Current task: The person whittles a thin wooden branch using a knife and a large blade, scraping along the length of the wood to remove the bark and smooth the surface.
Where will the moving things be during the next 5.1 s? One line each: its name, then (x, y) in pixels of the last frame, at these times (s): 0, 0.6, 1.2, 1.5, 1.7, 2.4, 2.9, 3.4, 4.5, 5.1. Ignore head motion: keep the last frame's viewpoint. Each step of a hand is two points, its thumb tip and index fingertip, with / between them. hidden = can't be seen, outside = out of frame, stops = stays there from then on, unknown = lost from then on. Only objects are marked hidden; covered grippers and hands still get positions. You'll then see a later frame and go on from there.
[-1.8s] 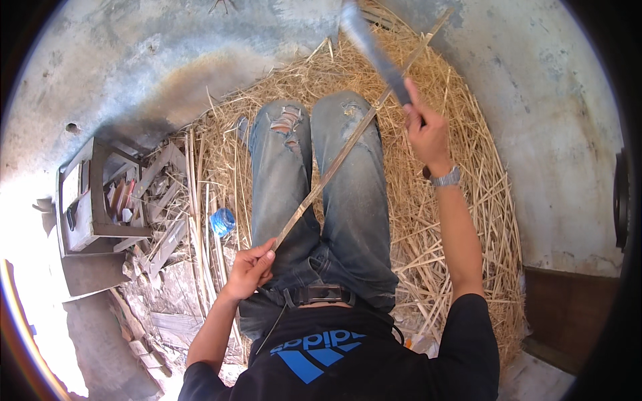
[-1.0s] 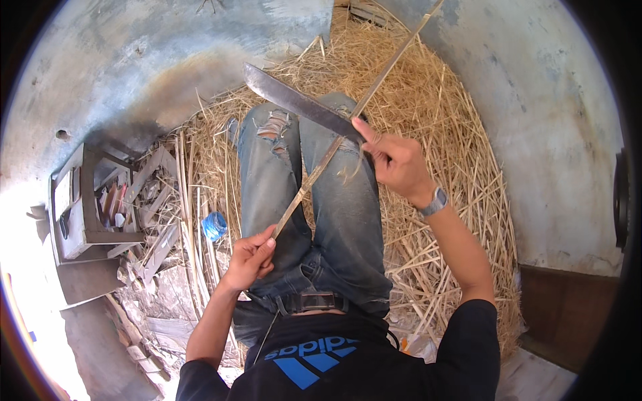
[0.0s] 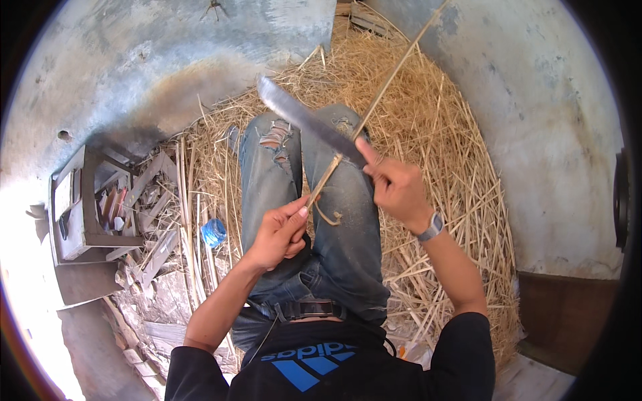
thin pale wooden stick: (363, 122) (373, 121) (359, 142) (351, 138) (361, 139) (362, 135) (370, 132) (381, 120) (388, 117) (415, 118)
large machete with wooden handle: (336, 140) (396, 83) (457, 74) (403, 92) (447, 82) (423, 93) (434, 95) (351, 141) (403, 132) (430, 132)
left hand: (306, 211)/(320, 197) (306, 216)/(310, 195) (225, 246)/(229, 233) (221, 244)/(227, 229) (221, 239)/(228, 228) (218, 238)/(229, 225) (231, 225)/(247, 209) (246, 219)/(264, 198) (283, 217)/(285, 202) (283, 242)/(288, 226)
right hand: (384, 161)/(370, 134) (406, 114)/(407, 86) (454, 85)/(462, 64) (414, 114)/(418, 86) (440, 98)/(447, 74) (430, 119)/(435, 94) (430, 125)/(435, 104) (391, 163)/(387, 140) (381, 167)/(390, 148) (382, 150)/(406, 146)

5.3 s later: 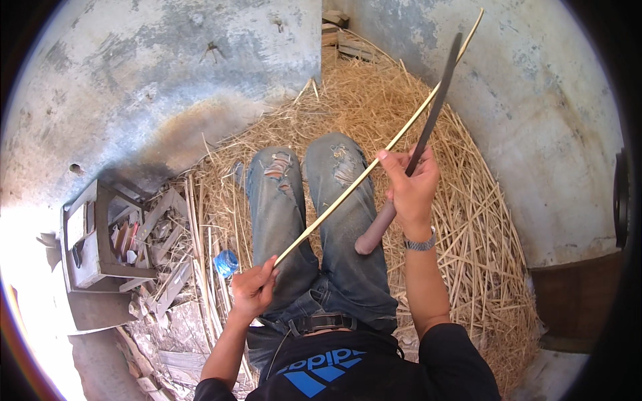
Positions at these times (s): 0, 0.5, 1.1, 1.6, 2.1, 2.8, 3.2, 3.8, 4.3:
thin pale wooden stick: (389, 146) (383, 167) (366, 139) (365, 142) (359, 140) (360, 139) (355, 138) (356, 143) (351, 146)
large machete with wooden handle: (421, 143) (457, 136) (395, 146) (406, 169) (342, 207) (335, 204) (342, 177) (349, 176) (350, 188)
left hand: (274, 272)/(276, 259) (237, 291)/(236, 279) (305, 247)/(305, 228) (326, 224)/(326, 205) (330, 215)/(330, 194) (329, 214)/(331, 203) (325, 215)/(323, 199) (318, 226)/(319, 208) (306, 234)/(310, 213)
right hand: (383, 151)/(402, 153) (423, 126)/(443, 137) (373, 164)/(383, 160) (385, 202)/(390, 187) (368, 207)/(379, 216) (354, 211)/(374, 210) (354, 195)/(372, 194) (356, 194)/(376, 191) (361, 196)/(381, 192)

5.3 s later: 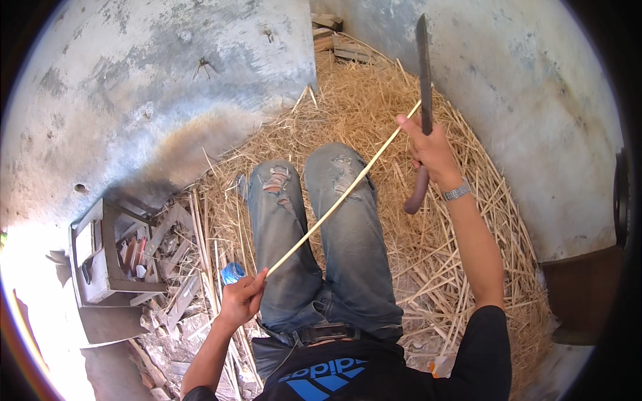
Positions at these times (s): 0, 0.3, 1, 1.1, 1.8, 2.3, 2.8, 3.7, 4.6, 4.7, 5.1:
thin pale wooden stick: (299, 245) (288, 261) (284, 241) (283, 240) (285, 234) (287, 236) (286, 232) (290, 235) (291, 248) (290, 248) (284, 253)
large machete with wooden handle: (426, 110) (395, 118) (377, 141) (377, 135) (376, 133) (349, 156) (338, 170) (373, 156) (359, 141) (340, 172) (433, 144)
left hand: (262, 286)/(267, 270) (286, 274)/(287, 253) (281, 255)/(284, 235) (279, 254)/(284, 234) (284, 246)/(287, 229) (298, 232)/(300, 215) (300, 225)/(304, 208) (308, 221)/(311, 209) (311, 231)/(312, 215) (310, 234)/(310, 217) (286, 261)/(292, 251)
right hand: (403, 117)/(408, 133) (374, 138)/(386, 150) (389, 152)/(391, 119) (388, 147)/(390, 111) (381, 152)/(380, 123) (366, 163)/(369, 132) (364, 182)/(360, 150) (377, 172)/(378, 141) (396, 174)/(367, 152) (391, 179)/(360, 161) (432, 147)/(436, 127)

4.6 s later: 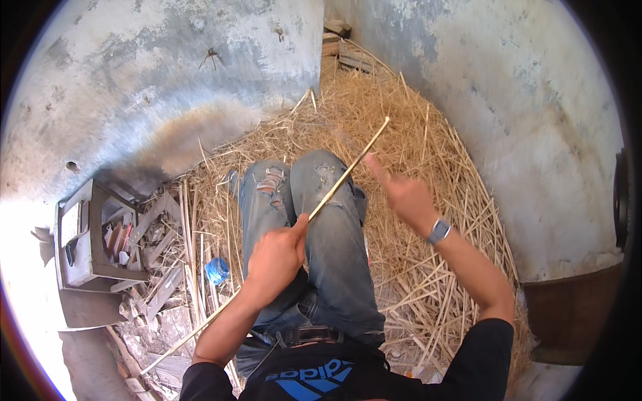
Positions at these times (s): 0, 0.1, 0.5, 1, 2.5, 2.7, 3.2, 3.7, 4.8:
thin pale wooden stick: (281, 249) (280, 248) (273, 253) (283, 259) (376, 143) (365, 116) (302, 110) (236, 128) (285, 248)
large machete with wooden handle: (361, 150) (340, 178) (429, 159) (375, 218) stops
left hand: (303, 234)/(304, 218) (301, 236)/(302, 220) (275, 261)/(281, 252) (288, 263)/(298, 254) (254, 249)/(262, 266) (282, 236)/(297, 259) (302, 228)/(323, 241) (245, 214)/(219, 190) (287, 248)/(299, 246)
right hand: (389, 185)/(363, 161) (384, 190)/(356, 169) (426, 162)/(431, 143) (415, 169)/(415, 169) (397, 121)/(381, 126) (336, 157)/(330, 160) (299, 212)/(296, 202) (317, 240)/(321, 238) (348, 182)/(350, 164)

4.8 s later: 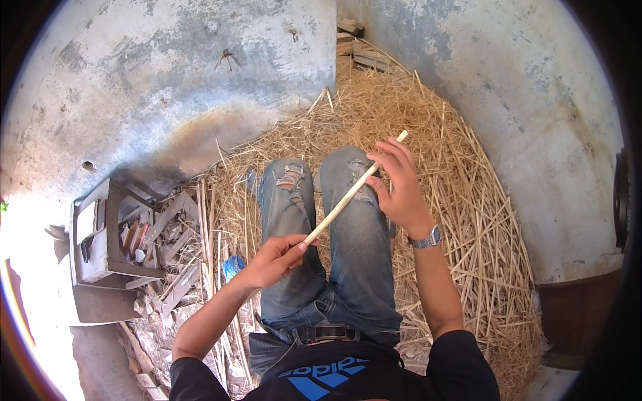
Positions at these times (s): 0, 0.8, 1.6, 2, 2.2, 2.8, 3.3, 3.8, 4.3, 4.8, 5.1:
thin pale wooden stick: (304, 245) (313, 248) (314, 251) (313, 250) (306, 254) (312, 253) (315, 249) (309, 226) (293, 133) (290, 141) (287, 144)
small knife with pink handle: hidden hidden hidden (405, 245) (414, 208) (395, 147) (364, 187) (393, 151) (323, 66) (320, 97) (320, 84)
left hand: (306, 246)/(318, 244) (312, 245)/(330, 248) (314, 242)/(332, 248) (313, 249)/(330, 250) (307, 253)/(322, 243) (315, 253)/(324, 234) (323, 243)/(333, 227) (313, 223)/(327, 205) (297, 115)/(310, 113) (301, 131)/(299, 116) (298, 136)/(295, 120)
right hand: (368, 179)/(369, 162) (390, 233)/(398, 228) (376, 248)/(380, 245) (411, 231)/(407, 234) (422, 197)/(411, 203) (394, 149)/(392, 158) (366, 188)/(371, 197) (381, 162)/(382, 172) (317, 76)/(328, 83) (303, 105)/(314, 109) (305, 88)/(314, 94)

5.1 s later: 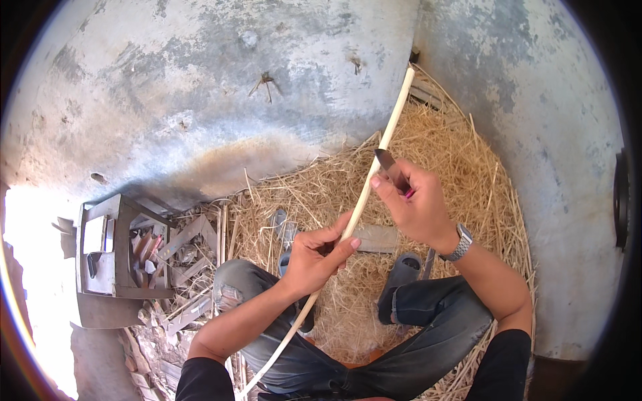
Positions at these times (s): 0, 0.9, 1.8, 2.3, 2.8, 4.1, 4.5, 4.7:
thin pale wooden stick: (339, 249) (325, 269) (313, 263) (327, 275) (314, 273) (309, 288) stops
small knife with pink handle: (399, 179) (386, 171) (352, 195) (388, 196) (376, 194) (408, 159) (396, 191) (376, 199)
left hand: (356, 243)/(353, 213) (349, 250)/(355, 219) (336, 244)/(343, 209) (349, 249)/(357, 220) (327, 237)/(341, 208) (338, 261)/(347, 230) (338, 261)/(348, 229) (336, 258)/(339, 230)
right hand: (379, 182)/(387, 191) (384, 168)/(382, 170) (366, 189)/(363, 193) (366, 204)/(369, 203) (375, 204)/(379, 220) (415, 165)/(422, 178) (398, 194)/(408, 209) (372, 209)/(389, 216)

